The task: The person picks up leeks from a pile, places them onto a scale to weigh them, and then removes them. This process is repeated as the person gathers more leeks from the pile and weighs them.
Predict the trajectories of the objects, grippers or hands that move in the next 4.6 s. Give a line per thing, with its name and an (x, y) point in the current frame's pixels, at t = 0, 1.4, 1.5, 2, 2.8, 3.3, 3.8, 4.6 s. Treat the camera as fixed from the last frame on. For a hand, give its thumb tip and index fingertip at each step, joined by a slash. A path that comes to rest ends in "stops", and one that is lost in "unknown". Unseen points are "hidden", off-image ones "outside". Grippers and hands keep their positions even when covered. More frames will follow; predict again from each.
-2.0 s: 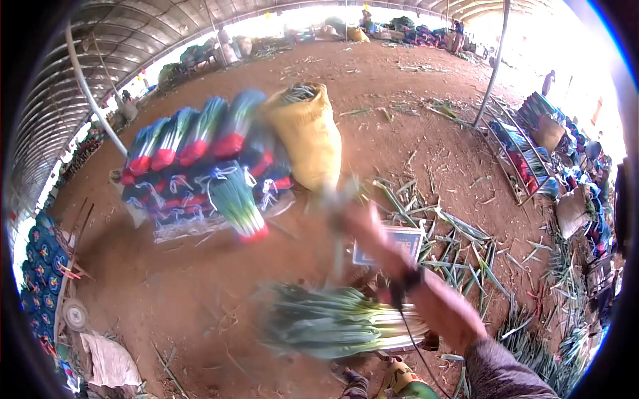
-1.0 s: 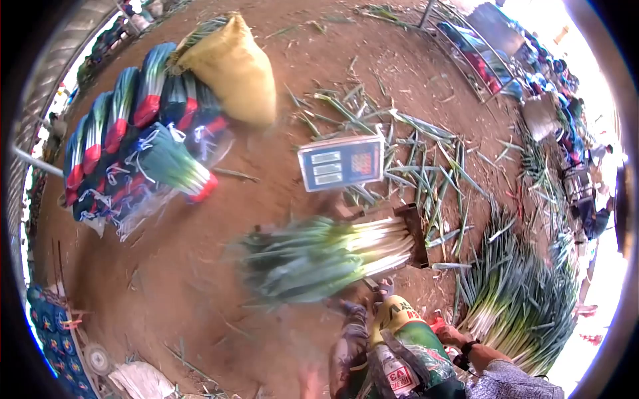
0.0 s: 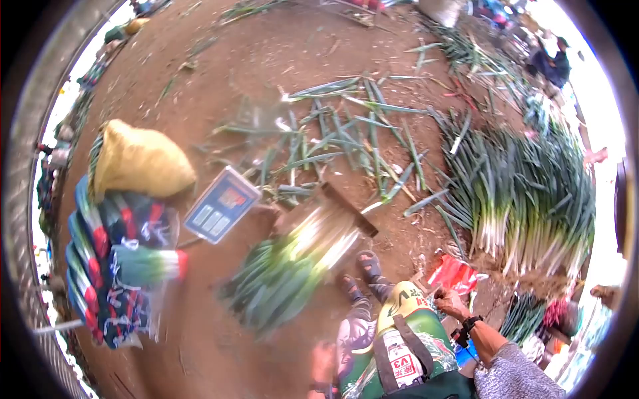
single leek: hidden hidden hidden (504, 202) (487, 209) (501, 187) (514, 158) (417, 174)
left hand: (336, 349)/(331, 344) (419, 281)/(409, 280) (401, 273)/(395, 270) (416, 268)/(408, 271) (427, 274)/(424, 278) (445, 257)/(442, 262) (464, 243)/(459, 248) (413, 186)/(410, 185)
right hand: (434, 302)/(434, 300) (488, 286)/(486, 287) (488, 287)/(488, 287) (491, 263)/(489, 265) (477, 241)/(478, 239) (493, 235)/(494, 230) (511, 208)/(508, 209) (485, 251)/(472, 256)

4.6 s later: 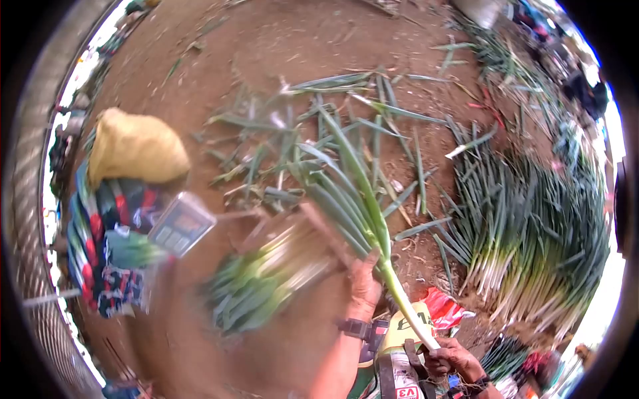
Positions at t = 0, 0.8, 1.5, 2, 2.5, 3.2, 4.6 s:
single leek: (380, 244) (235, 331) (250, 282) (258, 270) (260, 268) (261, 269) (268, 267)
left hand: (378, 250)/(380, 243) (243, 341)/(246, 330) (258, 304)/(258, 301) (271, 280)/(263, 270) (273, 277)/(267, 269) (274, 276)/(268, 268) (271, 269)/(268, 261)
right hand: (435, 357)/(421, 351) (347, 320)/(336, 310) (300, 247)/(292, 244) (305, 246)/(303, 242) (303, 249)/(302, 245) (302, 244)/(291, 243) (307, 246)/(301, 241)

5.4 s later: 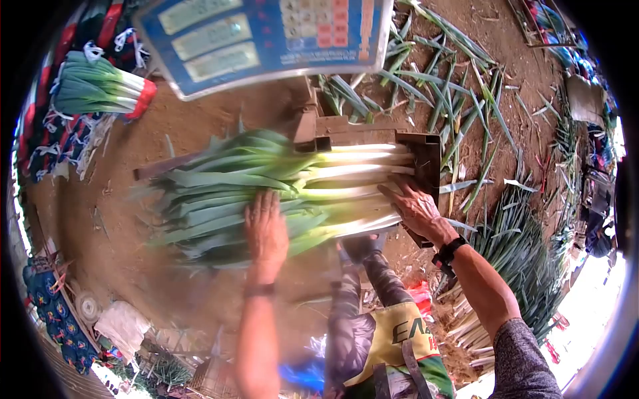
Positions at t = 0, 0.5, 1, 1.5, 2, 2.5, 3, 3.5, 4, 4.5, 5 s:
left hand: (282, 215)/(275, 192) (304, 319)/(300, 307) (308, 376)/(316, 375) (244, 374)/(250, 371) (269, 375)/(267, 366) (278, 386)/(275, 377) (256, 367)/(256, 352) (292, 377)/(288, 361) (360, 367)/(353, 353) (429, 322)/(421, 311) (449, 315)/(441, 309)
right hand: (397, 205)/(384, 187) (419, 279)/(416, 272) (437, 315)/(435, 312) (384, 355)/(386, 358) (370, 368)/(372, 366) (376, 369)/(378, 368) (338, 386)/(339, 380) (338, 386)/(336, 382) (400, 382)/(395, 381) (435, 359)/(432, 358) (470, 319)/(467, 318)

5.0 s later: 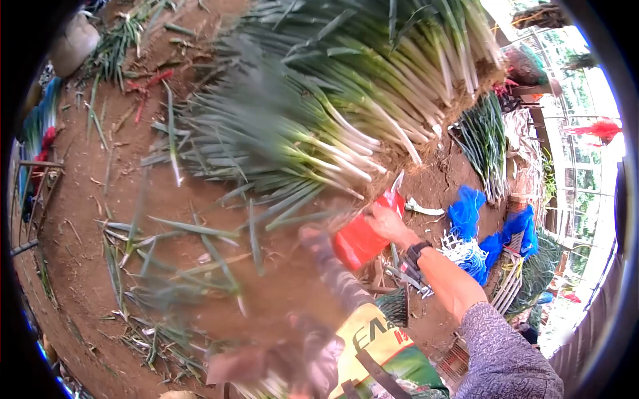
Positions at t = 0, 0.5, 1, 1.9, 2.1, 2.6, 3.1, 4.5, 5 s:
small bunch of leeks: (295, 138) (295, 138) (294, 146) (265, 158) (253, 199) (232, 371) outside outside outside
left hand: (305, 383)/(305, 379) (324, 359)/(326, 356) (328, 354)/(331, 350) (308, 328)/(314, 323) (299, 309)/(305, 303) (257, 351)/(263, 336) outside/(244, 395) outside outside
right hand: (368, 219)/(369, 213) (332, 155)/(333, 145) (331, 164)/(334, 156) (305, 202)/(304, 202) (310, 253)/(301, 239) (327, 384)/(322, 369) outside outside (250, 386)/(243, 389)

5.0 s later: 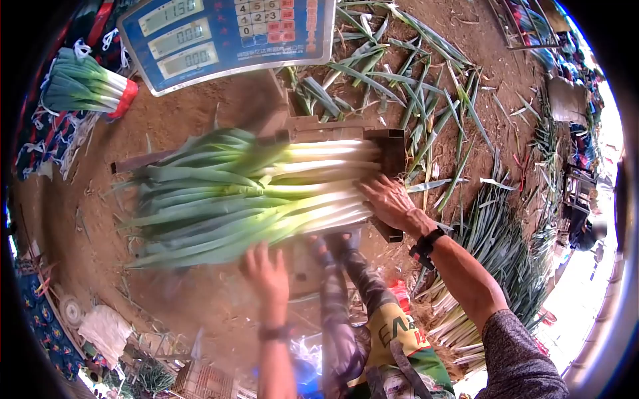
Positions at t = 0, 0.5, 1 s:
small bunch of leeks: (262, 223) (261, 216) (247, 222)
left hand: (278, 253)/(264, 241) (270, 231)/(261, 222) (245, 240)/(229, 231)

